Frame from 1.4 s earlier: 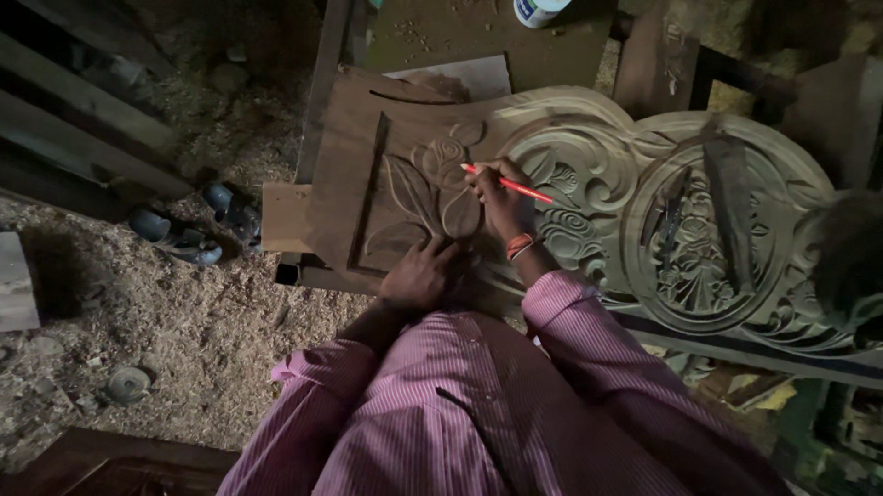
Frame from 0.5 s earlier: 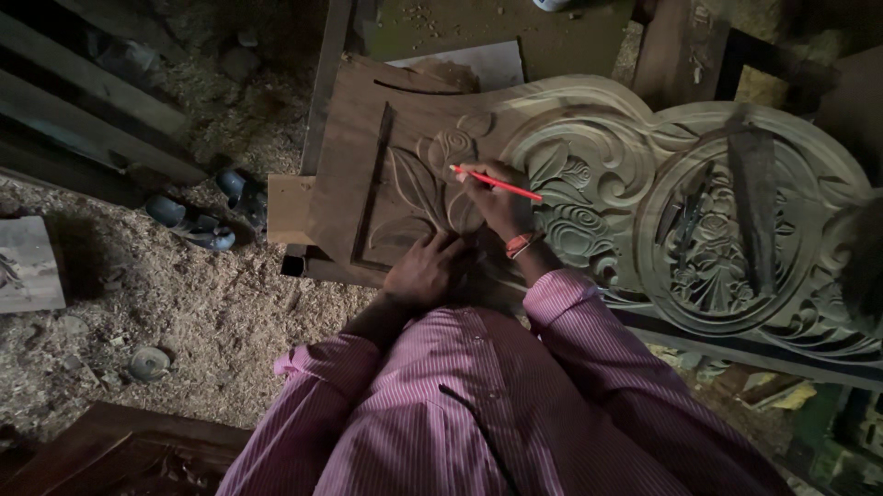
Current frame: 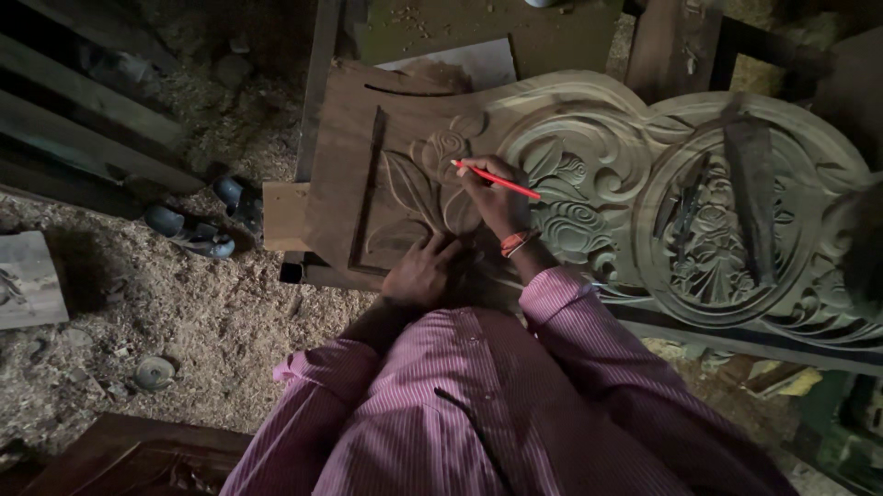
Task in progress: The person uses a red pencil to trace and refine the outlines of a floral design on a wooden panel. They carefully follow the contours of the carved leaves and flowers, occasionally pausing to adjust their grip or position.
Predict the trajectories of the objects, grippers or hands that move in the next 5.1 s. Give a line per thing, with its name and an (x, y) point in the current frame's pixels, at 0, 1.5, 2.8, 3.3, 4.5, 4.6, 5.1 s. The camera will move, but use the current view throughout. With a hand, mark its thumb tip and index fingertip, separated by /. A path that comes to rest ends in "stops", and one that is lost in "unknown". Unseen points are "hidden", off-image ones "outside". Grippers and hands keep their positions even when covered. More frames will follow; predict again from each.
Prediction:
red pencil: (495, 179) (502, 181) (503, 153) (501, 164) (505, 153) stops
right hand: (462, 171)/(465, 166) (471, 167)/(477, 165) (471, 146)/(469, 143) (470, 156)/(466, 156) (472, 143)/(469, 144) stops

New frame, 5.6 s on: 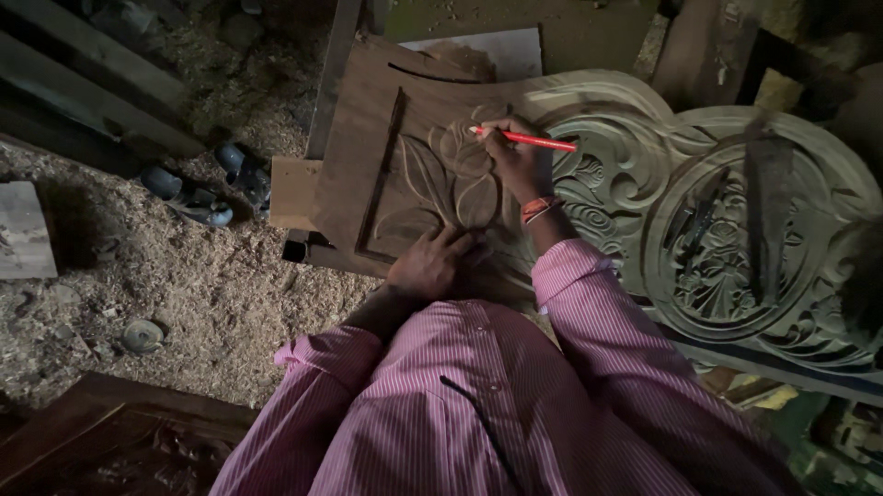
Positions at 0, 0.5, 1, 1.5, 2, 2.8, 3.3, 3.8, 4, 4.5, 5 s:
red pencil: (523, 138) (520, 135) (519, 132) (511, 136) (528, 138) (516, 134) (508, 124) (507, 137) (504, 142) (601, 221) (593, 273)
left hand: (465, 274)/(490, 245) (461, 274)/(486, 249) (461, 269)/(488, 247) (467, 273)/(485, 246) (461, 262)/(486, 245) (464, 271)/(484, 247) (472, 271)/(488, 244) (471, 267)/(489, 244) (468, 265)/(490, 245) (467, 268)/(473, 237) (468, 280)/(484, 261)
right hand: (489, 130)/(484, 131) (489, 131)/(482, 128) (486, 126)/(483, 128) (475, 132)/(474, 132) (492, 130)/(488, 133) (481, 129)/(477, 136) (476, 119)/(473, 121) (471, 132)/(472, 134) (471, 143)/(468, 146) (569, 198)/(559, 194) (574, 252)/(571, 237)

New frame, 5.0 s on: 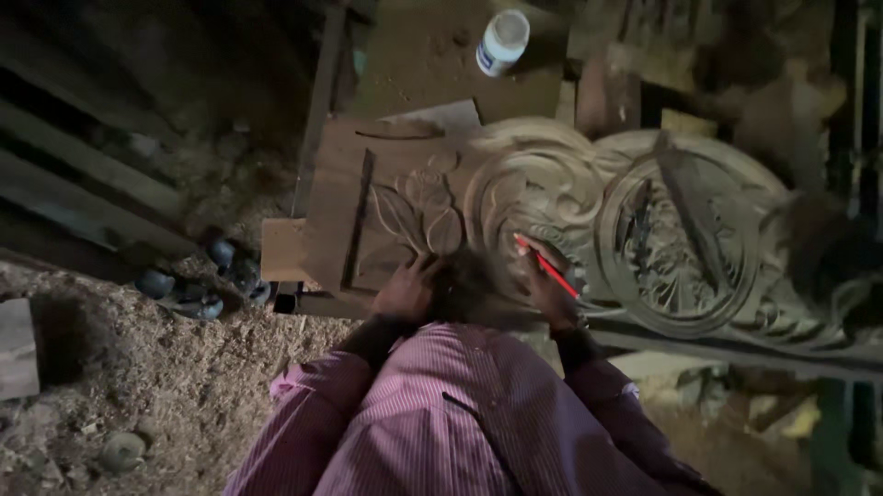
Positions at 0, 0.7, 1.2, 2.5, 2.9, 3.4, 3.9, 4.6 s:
red pencil: (546, 266) (521, 250) (455, 208) (455, 218) (459, 228) (458, 232) (460, 236) (490, 307)
left hand: (440, 296)/(452, 277) (455, 305)/(428, 262) (453, 317)/(443, 267) (453, 322)/(451, 274) (451, 321)/(451, 273) (453, 319)/(451, 271) (455, 315)/(450, 273) (438, 324)/(435, 281)
right hand: (525, 250)/(520, 239) (499, 244)/(489, 245) (439, 206)/(436, 211) (437, 212)/(430, 209) (440, 224)/(434, 225) (436, 230)/(433, 229) (438, 239)/(438, 240) (472, 317)/(448, 315)

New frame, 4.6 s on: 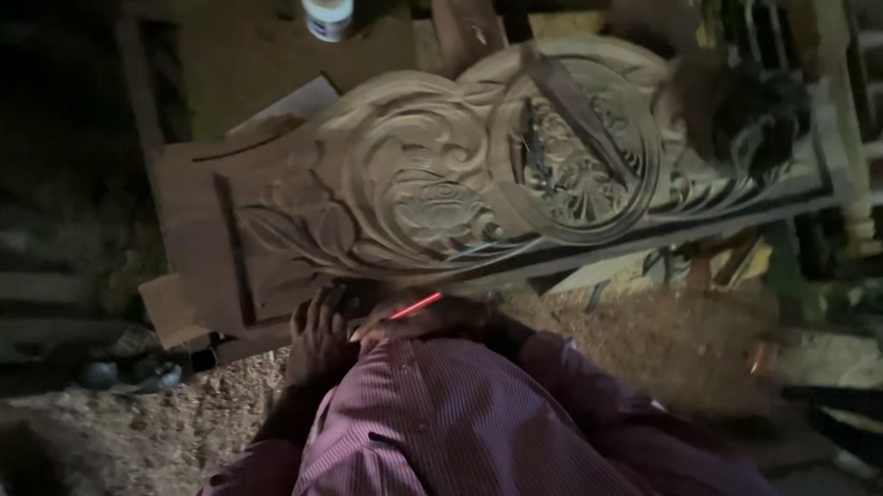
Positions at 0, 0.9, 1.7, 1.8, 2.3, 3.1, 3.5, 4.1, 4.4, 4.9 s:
red pencil: (400, 314) (530, 258) (539, 230) (541, 233) (448, 257) (430, 265) (432, 265) (433, 270) (447, 243) (432, 259)
left hand: (365, 342)/(345, 302) (352, 336)/(328, 306) (362, 340)/(326, 305) (357, 338)/(309, 312) (359, 336)/(288, 345) (380, 328)/(303, 331) (382, 328)/(307, 329) stops
right hand: (382, 333)/(361, 338) (524, 250)/(504, 229) (534, 210)/(531, 194) (519, 222)/(510, 217) (421, 269)/(419, 266) (404, 279)/(403, 274) (406, 281)/(402, 277) (406, 270)/(406, 267) (414, 254)/(413, 253) (408, 270)/(402, 265)

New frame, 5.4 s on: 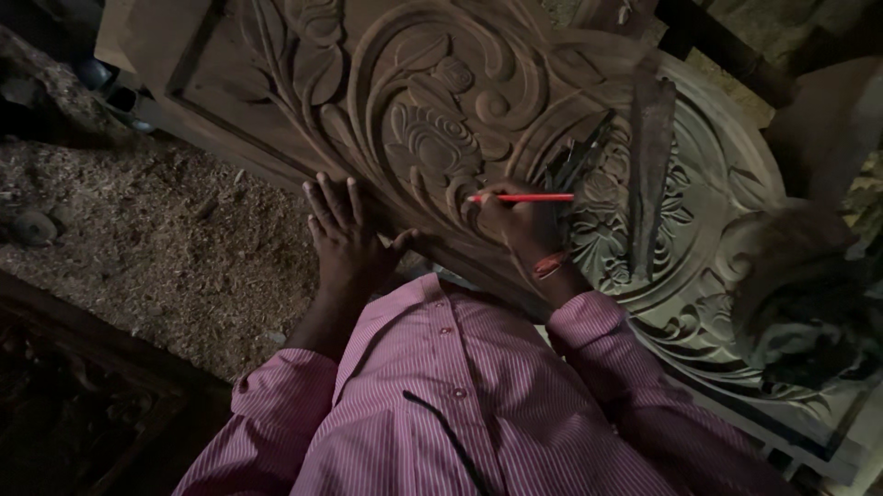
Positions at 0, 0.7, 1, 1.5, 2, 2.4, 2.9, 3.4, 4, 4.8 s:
red pencil: (521, 198) (524, 224) (530, 223) (540, 202) (475, 172) (472, 187) (613, 217) (606, 234) (598, 254) (598, 254)
right hand: (493, 201)/(489, 199) (488, 218)/(482, 216) (490, 223)/(486, 221) (501, 207)/(495, 207) (449, 170)/(441, 167) (449, 178)/(444, 173) (614, 191)/(617, 169) (576, 161)/(586, 152) (620, 104)/(628, 98) (587, 166)/(622, 125)

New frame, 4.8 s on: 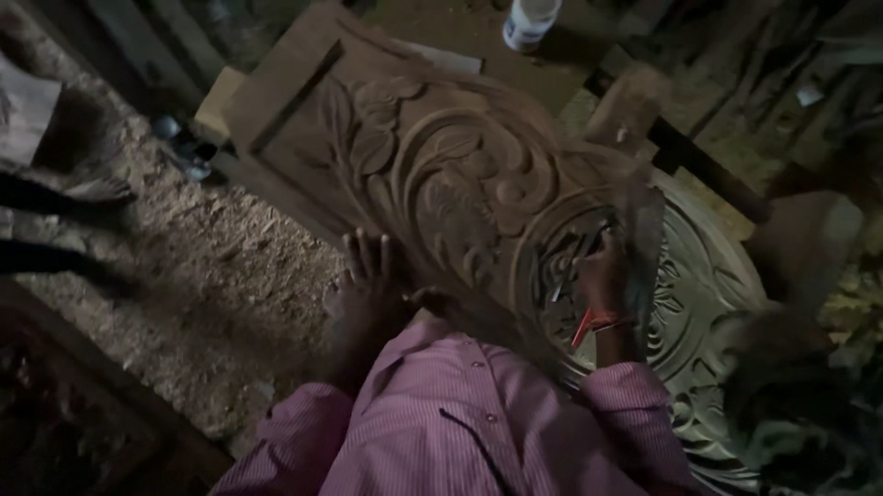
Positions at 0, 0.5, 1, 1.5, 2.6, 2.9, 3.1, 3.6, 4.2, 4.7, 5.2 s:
left hand: (429, 292)/(381, 238) (429, 292)/(378, 238) (428, 293)/(391, 236) (389, 269)/(408, 235) (385, 268)/(404, 238) (387, 265)/(406, 237) (382, 266)/(407, 235) (383, 264)/(398, 236) (385, 267)/(413, 235) stops
right hand: (576, 257)/(603, 226) (572, 238)/(572, 248) (482, 270)/(483, 252) (468, 269)/(471, 270) (476, 277)/(482, 277) (471, 271)/(475, 275) (483, 271)/(487, 278) (463, 262)/(470, 263) (470, 269)/(475, 259) (460, 263)/(461, 262) (450, 261)/(454, 257)

